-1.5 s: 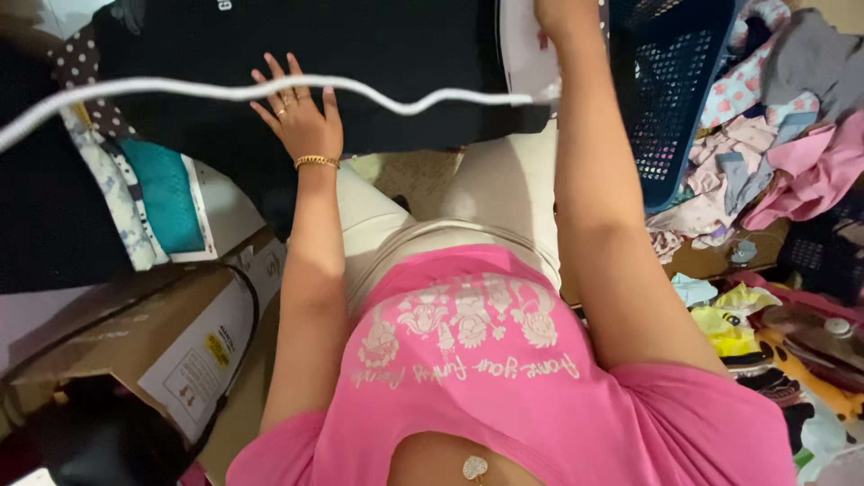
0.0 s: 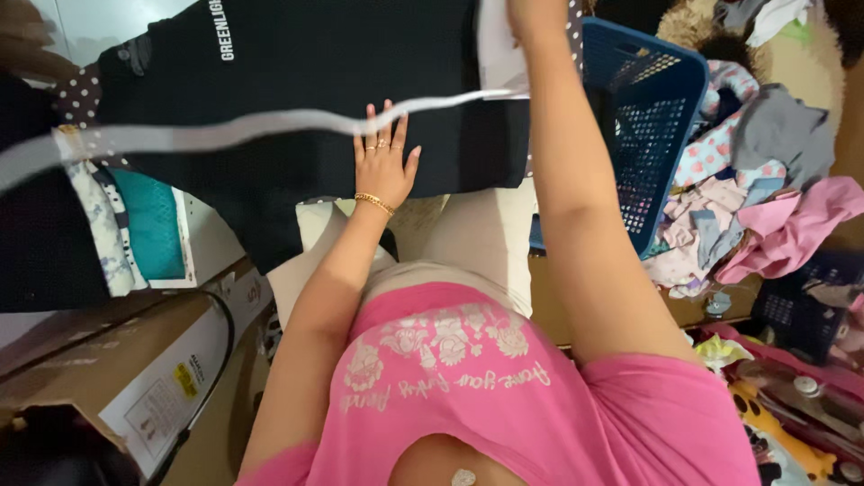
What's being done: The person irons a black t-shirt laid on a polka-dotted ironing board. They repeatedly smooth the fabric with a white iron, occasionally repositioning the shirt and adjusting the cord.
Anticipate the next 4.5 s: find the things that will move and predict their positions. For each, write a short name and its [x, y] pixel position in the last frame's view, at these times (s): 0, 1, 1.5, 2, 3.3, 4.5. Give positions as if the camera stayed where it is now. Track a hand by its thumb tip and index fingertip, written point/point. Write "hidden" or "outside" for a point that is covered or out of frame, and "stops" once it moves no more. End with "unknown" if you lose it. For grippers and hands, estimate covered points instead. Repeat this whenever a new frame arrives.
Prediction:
white corded iron: [508, 30] [483, 97] [470, 134] [409, 157] [513, 141] [495, 147]
black t-shirt with white lettering: [324, 97] [324, 97] [324, 97] [324, 97] [327, 133] [309, 162]
left hand: [416, 150]/[403, 112] [410, 155]/[395, 118] [285, 160]/[251, 137] [253, 172]/[212, 156] [410, 123]/[402, 98] [375, 196]/[376, 178]

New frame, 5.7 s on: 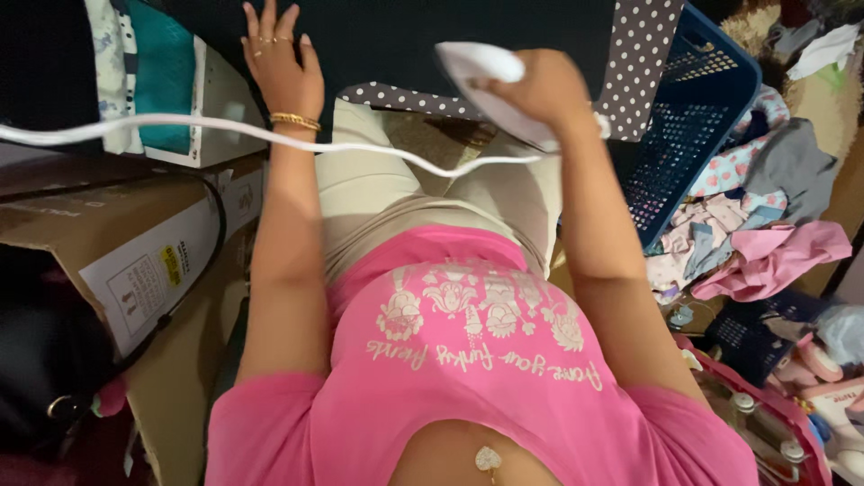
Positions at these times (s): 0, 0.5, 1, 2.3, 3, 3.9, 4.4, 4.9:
white corded iron: [502, 89] [511, 64] hidden [603, 71] [469, 80] [514, 39] [388, 86] [469, 11]
black t-shirt with white lettering: [378, 30] [378, 30] [378, 30] [391, 40] [406, 23] stops
left hand: [302, 34]/[294, 5] [466, 66]/[463, 24] [469, 80]/[467, 34] [432, 76]/[428, 34] [269, 79]/[253, 94] [387, 144]/[380, 113] [307, 56]/[294, 37] [343, 86]/[283, 45]
right hand: [480, 86]/[503, 68] [499, 43]/[534, 46] unknown

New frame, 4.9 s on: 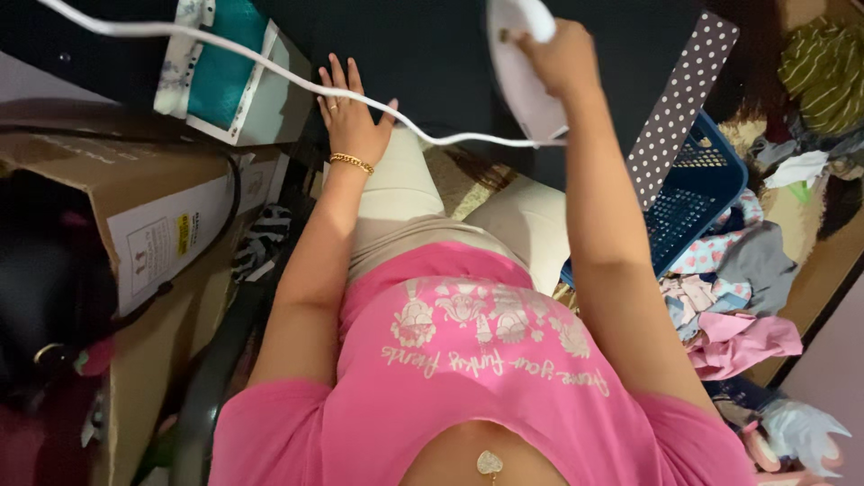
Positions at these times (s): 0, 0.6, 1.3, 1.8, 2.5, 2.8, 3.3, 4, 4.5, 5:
white corded iron: [525, 65] [474, 43] [410, 61] [663, 109] [457, 113] [615, 135] [458, 93] [654, 113] [657, 90] [646, 132]
left hand: [393, 105]/[347, 56] [341, 69]/[317, 42] [387, 56]/[360, 18] [475, 77]/[449, 31] [360, 46]/[365, 16] [368, 51]/[369, 23] [401, 37]/[404, 13] [457, 57]/[433, 14] [454, 64]/[431, 21] [449, 65]/[427, 22]
right hand: [514, 37]/[533, 40] [459, 6]/[487, 14] [381, 39]/[408, 31] [690, 64]/[692, 83] [425, 106]/[454, 91] [615, 106]/[633, 120] [419, 74]/[447, 67] [674, 79]/[671, 104] [680, 52]/[690, 76] [668, 102]/[671, 122]

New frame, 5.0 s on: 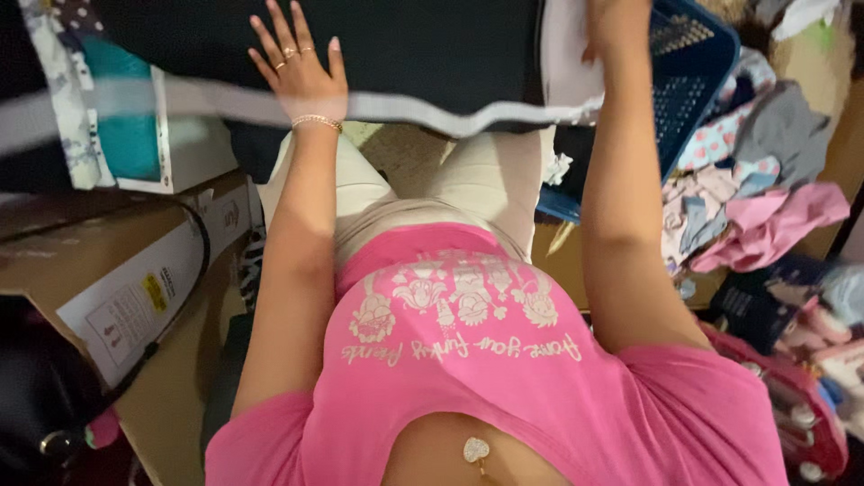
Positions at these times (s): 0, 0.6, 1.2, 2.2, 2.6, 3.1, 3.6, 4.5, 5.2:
white corded iron: [571, 43] [469, 38] [406, 64] [407, 91] [290, 6] [263, 24] [303, 68] [311, 57] outside
black t-shirt with white lettering: [358, 47] [358, 47] [358, 47] [378, 2] [359, 0] [344, 8] outside stops
left hand: [333, 43]/[291, 4] [293, 65]/[255, 27] [253, 105]/[211, 86] [272, 99]/[255, 100] [275, 103]/[258, 101] [270, 112]/[253, 105] [235, 27]/outside [226, 21]/outside [243, 31]/outside
right hand: [582, 2]/[595, 23] [442, 37]/[469, 15] [368, 72]/[400, 47] [381, 88]/[407, 63] outside [222, 7]/outside [268, 58]/[307, 37] [274, 48]/[318, 26] outside

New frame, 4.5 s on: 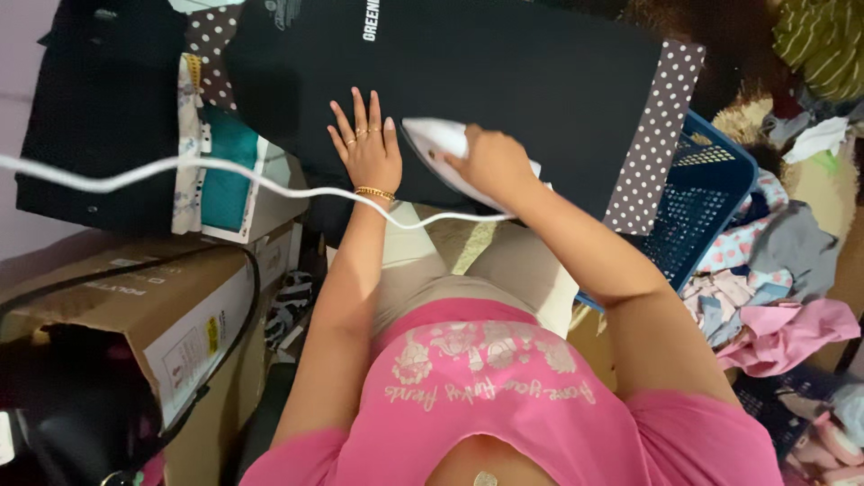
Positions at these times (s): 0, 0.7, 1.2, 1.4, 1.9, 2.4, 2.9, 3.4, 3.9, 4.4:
white corded iron: [462, 159] [620, 118] [510, 111] [576, 85] [589, 149] [398, 96] [402, 146] [317, 97] [378, 139] [393, 139]
black t-shirt with white lettering: [439, 105] [439, 105] [439, 105] [439, 105] [439, 105] [439, 105] [459, 109] [468, 101] [456, 96] [437, 105]
left hand: [389, 124]/[372, 94] [397, 130]/[370, 99] [396, 130]/[370, 97] [395, 129]/[370, 96] [385, 116]/[368, 87] [289, 66]/[280, 40] [253, 105]/[250, 123] [272, 127]/[281, 147] [246, 129]/[229, 122] [321, 100]/[310, 78]
right hand: [435, 151]/[470, 135] [621, 89]/[632, 113] [502, 87]/[531, 93] [580, 29]/[603, 45] [587, 125]/[602, 140] [359, 86]/[388, 71] [367, 154]/[394, 135] [281, 99]/[311, 78] [340, 155]/[367, 132] [351, 143]/[380, 122]

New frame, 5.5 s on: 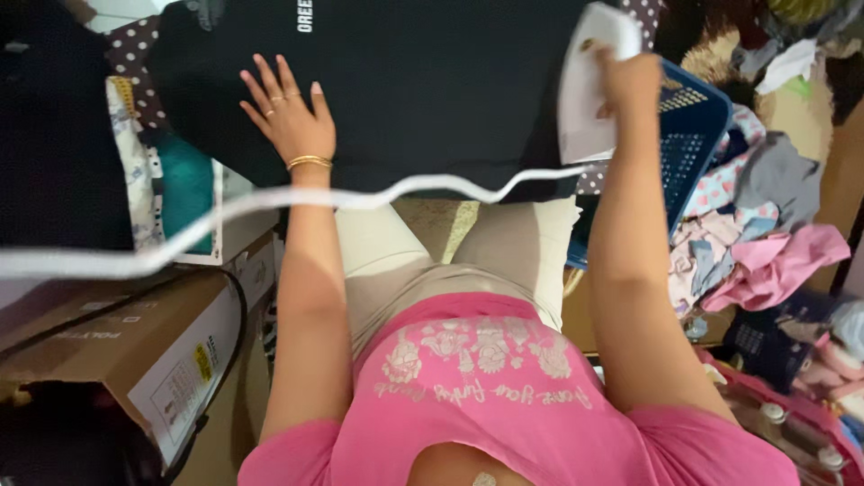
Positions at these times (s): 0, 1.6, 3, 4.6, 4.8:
white corded iron: [594, 81] [596, 83] [407, 68] [374, 93] [402, 113]
black t-shirt with white lettering: [385, 84] [385, 84] [467, 58] [455, 66] [471, 73]
left hand: [315, 89]/[277, 59] [365, 119]/[319, 89] [345, 164]/[326, 157] [285, 152]/[292, 166] [342, 146]/[348, 159]
right hand: [600, 46]/[611, 76] [609, 35]/[627, 49] [387, 48]/[410, 27] [357, 77]/[367, 52] [375, 98]/[400, 81]

